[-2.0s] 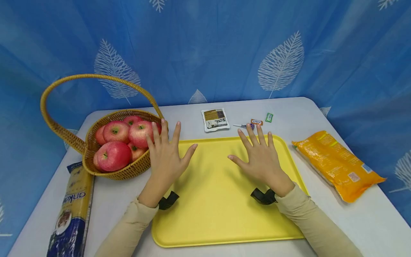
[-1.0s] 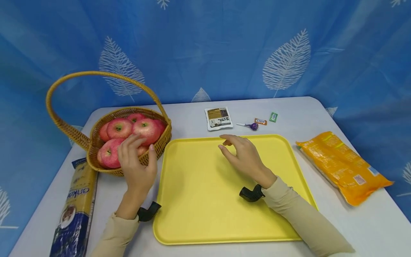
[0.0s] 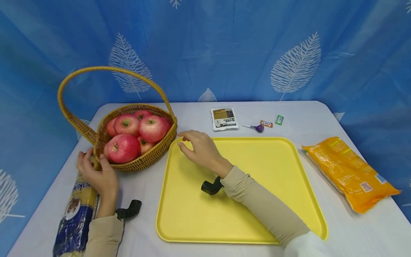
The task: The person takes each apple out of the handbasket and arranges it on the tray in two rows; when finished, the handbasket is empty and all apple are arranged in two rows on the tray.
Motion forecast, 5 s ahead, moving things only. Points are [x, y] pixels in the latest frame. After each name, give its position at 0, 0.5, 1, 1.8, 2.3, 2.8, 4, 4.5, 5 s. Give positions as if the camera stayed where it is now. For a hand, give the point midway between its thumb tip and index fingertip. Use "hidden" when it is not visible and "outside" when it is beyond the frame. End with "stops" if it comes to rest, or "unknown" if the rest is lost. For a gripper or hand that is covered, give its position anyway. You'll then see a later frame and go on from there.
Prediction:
red apple: [153, 128] [153, 128] [152, 129] [151, 129] [151, 129] [149, 132] [179, 147] [178, 152] [177, 153]
right hand: [179, 140] [157, 128] [146, 123] [141, 127] [141, 133] [140, 136] [171, 150] stops

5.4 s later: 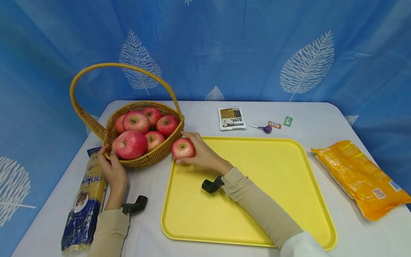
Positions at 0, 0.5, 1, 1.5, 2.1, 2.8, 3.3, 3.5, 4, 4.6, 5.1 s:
red apple: [131, 144] [131, 144] [131, 144] [131, 144] [131, 146] [133, 146] [138, 142] [139, 141] [142, 141] [145, 142] [150, 146]
right hand: [180, 146] [175, 141] [151, 145] [132, 144] [127, 145] [130, 143] [135, 139] [136, 139] [135, 139] [139, 142] [145, 148]

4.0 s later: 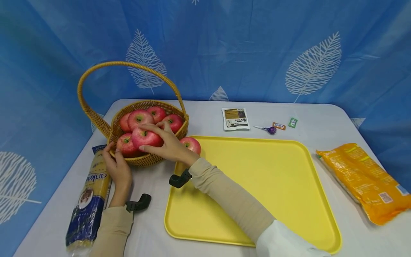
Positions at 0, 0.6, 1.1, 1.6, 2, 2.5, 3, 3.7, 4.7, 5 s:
red apple: [147, 138] [150, 140] [155, 144] [173, 141] [201, 134] [222, 140] [226, 149] stops
right hand: [140, 137] [144, 139] [150, 145] [169, 142] [198, 134] [219, 141] [224, 148] [223, 149] [226, 149] [227, 146]

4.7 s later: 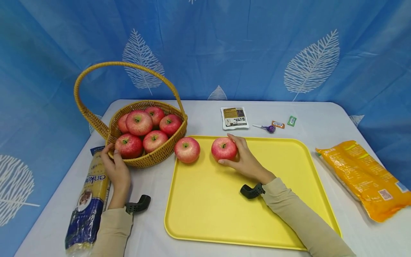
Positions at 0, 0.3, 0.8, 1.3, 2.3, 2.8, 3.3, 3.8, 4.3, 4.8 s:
right hand: [226, 148] [227, 146] [226, 143] [209, 145] [162, 134] [148, 125] [145, 118] [139, 119] [134, 115] [135, 117]

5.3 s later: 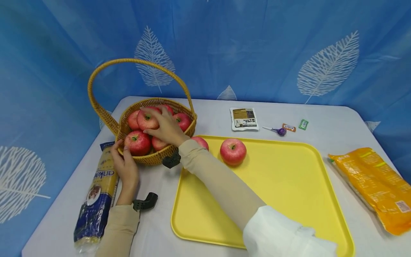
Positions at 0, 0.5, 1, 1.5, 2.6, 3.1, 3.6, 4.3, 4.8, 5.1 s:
red apple: [149, 120] [150, 119] [154, 117] [155, 124] [201, 125] [242, 124] [267, 142] [275, 157] stops
right hand: [142, 120] [142, 122] [147, 119] [150, 124] [199, 125] [243, 124] [267, 142] [277, 158] [278, 158] [281, 155]

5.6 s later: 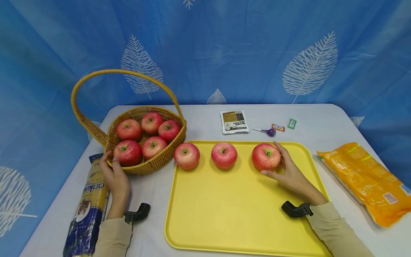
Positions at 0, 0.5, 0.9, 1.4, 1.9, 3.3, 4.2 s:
right hand: [271, 156] [274, 156] [269, 157] [233, 161] [190, 161] [146, 141] [149, 145]

